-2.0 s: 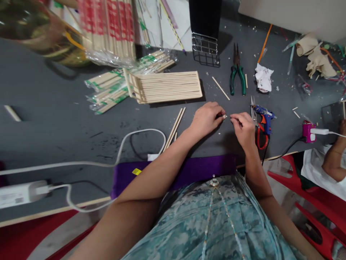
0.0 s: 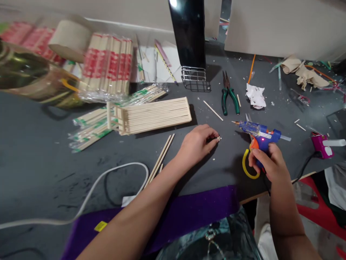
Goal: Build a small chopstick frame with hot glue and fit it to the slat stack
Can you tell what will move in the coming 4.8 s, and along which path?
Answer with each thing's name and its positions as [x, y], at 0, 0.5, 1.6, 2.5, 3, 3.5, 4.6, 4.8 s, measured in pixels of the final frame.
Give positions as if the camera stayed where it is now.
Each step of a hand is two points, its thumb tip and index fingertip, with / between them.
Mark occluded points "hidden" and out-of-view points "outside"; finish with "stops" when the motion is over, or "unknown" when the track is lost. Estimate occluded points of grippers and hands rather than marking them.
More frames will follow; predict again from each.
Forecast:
blue hot glue gun: [263, 135] [250, 140] [243, 140] [242, 140] [242, 140] [243, 140] [268, 130] [265, 130]
right hand: [252, 149]/[250, 149] [245, 152]/[243, 154] [239, 153]/[241, 156] [238, 153]/[241, 156] [239, 152]/[242, 155] [239, 152]/[240, 153] [266, 136]/[266, 143] [269, 137]/[273, 137]

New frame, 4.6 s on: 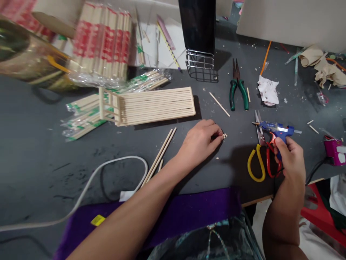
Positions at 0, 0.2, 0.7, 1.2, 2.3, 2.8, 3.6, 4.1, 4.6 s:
right hand: [276, 137]/[275, 145] [280, 139]/[283, 139] [234, 138]/[228, 135] [232, 139]/[225, 136] [234, 138]/[225, 136] [234, 138]/[226, 136] [232, 130]/[227, 133] stops

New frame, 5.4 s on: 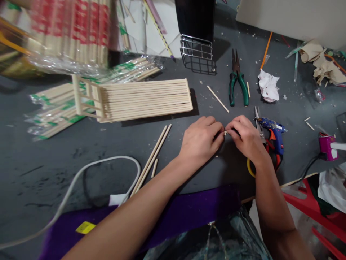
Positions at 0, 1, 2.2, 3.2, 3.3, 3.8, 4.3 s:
blue hot glue gun: [276, 130] [276, 130] [276, 130] [276, 130] [276, 130] [273, 129] [287, 137]
left hand: [222, 131]/[220, 135] [221, 132]/[220, 136] [222, 133]/[224, 133] [223, 133]/[224, 133] [223, 133]/[224, 133] [223, 134]/[226, 130] [222, 134]/[224, 132]
right hand: [230, 129]/[226, 133] [233, 132]/[228, 135] [231, 133]/[227, 135] [231, 131]/[227, 134] [235, 131]/[229, 133] [274, 142]/[276, 140] [276, 154]/[282, 147]

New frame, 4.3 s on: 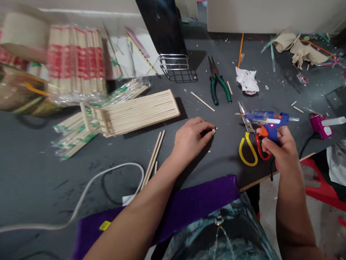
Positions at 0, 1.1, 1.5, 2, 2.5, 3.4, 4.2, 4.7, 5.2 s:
blue hot glue gun: [269, 121] [239, 131] [239, 131] [239, 131] [239, 131] [262, 120] stops
right hand: [262, 139]/[268, 132] [240, 143]/[245, 139] [240, 143]/[245, 139] [240, 143]/[245, 138] [240, 143]/[245, 138] [267, 127]/[271, 122] [221, 134]/[214, 130] stops

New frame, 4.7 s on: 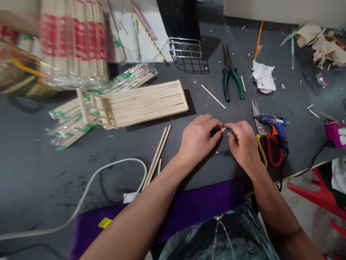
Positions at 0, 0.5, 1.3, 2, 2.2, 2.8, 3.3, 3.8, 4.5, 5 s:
right hand: [231, 133]/[223, 126] [231, 133]/[224, 128] [229, 128]/[224, 131] [229, 128]/[225, 131] [233, 130]/[226, 129] [230, 128]/[224, 130] [231, 130]/[226, 130] [230, 130]/[226, 134] [237, 134]/[232, 133] [235, 130]/[230, 126]

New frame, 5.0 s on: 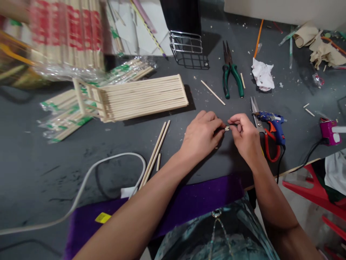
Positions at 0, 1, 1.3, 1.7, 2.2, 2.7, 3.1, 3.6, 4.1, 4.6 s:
left hand: [221, 129]/[225, 129] [228, 133]/[226, 132] stops
right hand: [234, 127]/[229, 123] [235, 131]/[232, 125] [237, 132]/[232, 131] [232, 131]/[227, 130] [233, 132]/[230, 132] [234, 133]/[229, 134] [233, 133]/[229, 135] stops

